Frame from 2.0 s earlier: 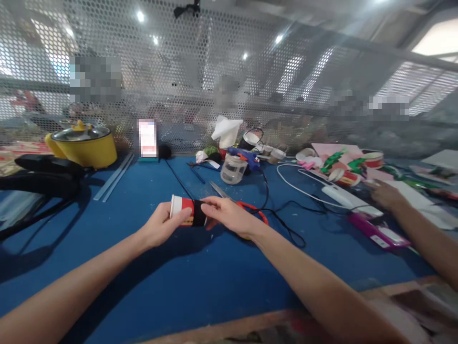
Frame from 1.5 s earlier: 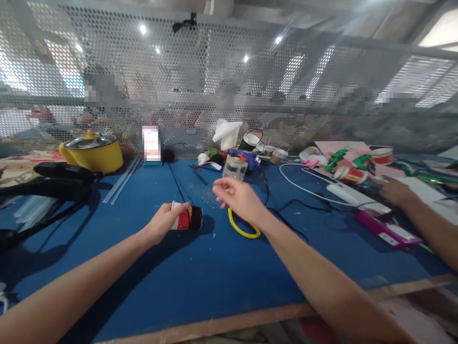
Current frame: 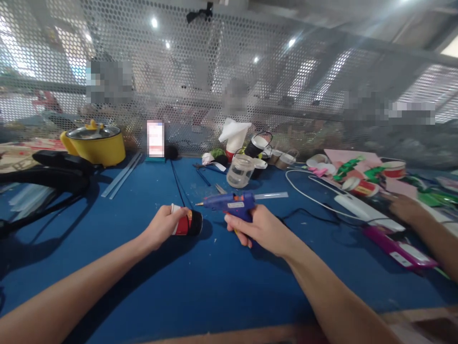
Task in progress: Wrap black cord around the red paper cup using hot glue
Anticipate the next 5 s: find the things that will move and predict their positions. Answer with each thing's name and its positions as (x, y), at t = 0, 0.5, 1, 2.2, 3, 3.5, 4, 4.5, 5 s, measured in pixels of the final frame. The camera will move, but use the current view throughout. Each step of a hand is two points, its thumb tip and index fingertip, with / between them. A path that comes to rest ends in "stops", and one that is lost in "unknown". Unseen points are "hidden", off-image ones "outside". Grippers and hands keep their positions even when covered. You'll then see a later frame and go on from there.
blue hot glue gun: (235, 204) (227, 216) (226, 225) (225, 230) (226, 226) (228, 221) (230, 220) (230, 217) (228, 213)
left hand: (189, 208)/(183, 221) (190, 209)/(189, 219) (190, 208)/(187, 219) (190, 208)/(186, 220) (190, 208)/(185, 221) (192, 211)/(183, 224) (193, 213)/(182, 227) (193, 214)/(181, 229) (193, 216)/(178, 229)
right hand: (226, 217)/(231, 229) (221, 229)/(229, 241) (222, 236)/(230, 246) (222, 240)/(229, 245) (222, 237)/(227, 242) (224, 233)/(239, 253) (226, 232)/(245, 255) (225, 228)/(246, 252) (225, 225)/(241, 246)

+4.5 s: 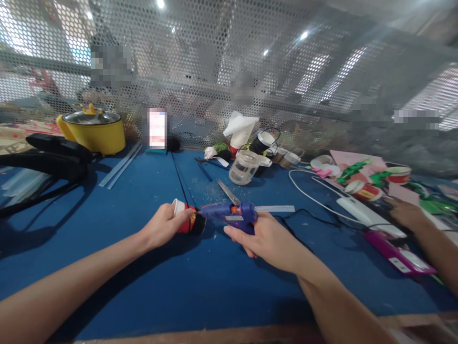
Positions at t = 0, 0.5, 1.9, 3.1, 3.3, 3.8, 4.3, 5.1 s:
blue hot glue gun: (233, 215) (231, 211) (233, 218) (232, 212) (233, 218) (232, 222) (231, 225) (265, 148)
right hand: (227, 226)/(247, 251) (226, 223)/(242, 245) (228, 231)/(242, 250) (226, 225)/(244, 248) (227, 230)/(251, 256) (227, 234)/(250, 260) (227, 237)/(246, 261) (256, 154)/(255, 162)

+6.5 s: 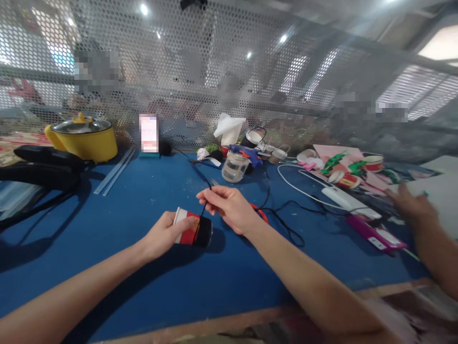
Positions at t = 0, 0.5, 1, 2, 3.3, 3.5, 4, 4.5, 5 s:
red paper cup: (193, 229) (193, 232) (199, 237) (200, 237) (184, 217) (184, 217) (184, 214) (185, 218) (190, 226)
black cord: (208, 191) (213, 199) (212, 200) (205, 201) (200, 193) (200, 192) (199, 192) (197, 190) (197, 194)
left hand: (196, 219)/(186, 233) (196, 218)/(195, 228) (203, 226)/(193, 240) (200, 232)/(187, 250) (181, 204)/(183, 209) (181, 204)/(183, 210) (185, 205)/(187, 216) (186, 201)/(190, 216) (194, 213)/(190, 225)
right hand: (203, 192)/(198, 198) (211, 187)/(211, 196) (207, 189)/(211, 200) (198, 202)/(201, 212) (193, 220)/(195, 212) (193, 220)/(196, 213) (201, 200)/(201, 201) (198, 216)/(194, 202) (202, 198)/(186, 207)

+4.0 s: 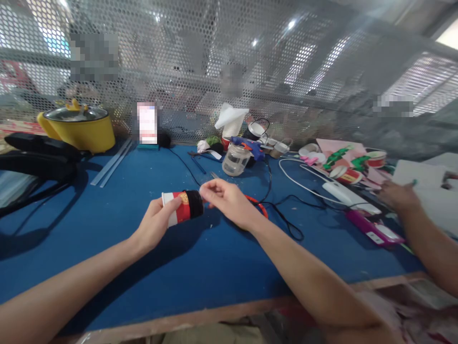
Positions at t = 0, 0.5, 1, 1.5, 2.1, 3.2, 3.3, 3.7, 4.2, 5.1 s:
red paper cup: (182, 206) (183, 211) (188, 218) (186, 215) (184, 213) stops
blue hot glue gun: (249, 146) (249, 146) (249, 146) (250, 146) (258, 138) (224, 209) (223, 210) (223, 213) (223, 213) (222, 222)
left hand: (183, 197)/(185, 208) (185, 193)/(189, 209) (192, 206)/(188, 218) (190, 207)/(179, 222) (190, 204)/(180, 220) (186, 198)/(185, 210) stops
right hand: (200, 192)/(200, 193) (197, 208)/(192, 195) (201, 190)/(184, 199) (253, 135)/(258, 145) (246, 152)/(244, 150) (221, 219)/(226, 229) (221, 220)/(226, 229) (221, 223)/(225, 229) (221, 223)/(224, 227) (221, 229)/(226, 233)

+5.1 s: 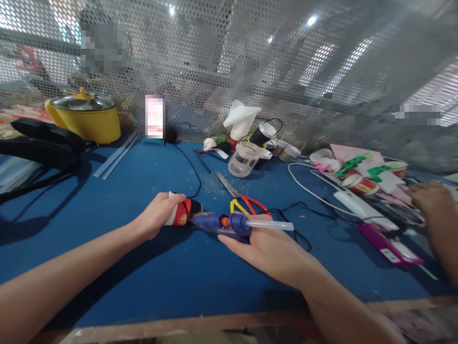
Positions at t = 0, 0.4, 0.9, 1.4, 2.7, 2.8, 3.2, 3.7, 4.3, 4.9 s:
blue hot glue gun: (225, 225) (230, 212) (230, 208) (232, 211) (229, 219) (231, 213) (227, 204) (231, 206) (273, 141) (260, 150)
right hand: (224, 233)/(229, 237) (226, 223)/(227, 226) (226, 219)/(232, 229) (227, 220)/(233, 230) (226, 229)/(231, 234) (226, 225)/(231, 230) (224, 216)/(234, 231) (226, 217)/(237, 234) (262, 148)/(262, 151) (267, 137)/(262, 156)

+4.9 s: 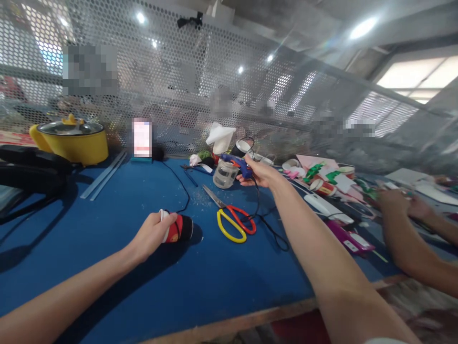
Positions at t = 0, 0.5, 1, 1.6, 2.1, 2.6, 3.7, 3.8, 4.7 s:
red paper cup: (176, 227) (185, 235) (180, 232) (183, 232) (183, 236) (186, 239) (189, 237) (189, 236) (178, 227)
black cord: (188, 196) (189, 199) (181, 206) (193, 205) (198, 206) (198, 208) (189, 209) (189, 209) (187, 201)
left hand: (179, 213)/(174, 228) (188, 230)/(175, 247) (188, 231)/(179, 248) (185, 219)/(185, 227) (188, 220)/(186, 229) (191, 224)/(186, 233) (191, 233)/(185, 246) (191, 234)/(184, 248) (176, 212)/(177, 217)
right hand: (244, 155)/(242, 170) (182, 213)/(179, 222) (183, 227)/(187, 228) (198, 210)/(199, 205) (202, 208)/(199, 205) (201, 207)/(198, 204) (195, 213)/(192, 212) (195, 214)/(192, 213) (182, 239)/(183, 208)

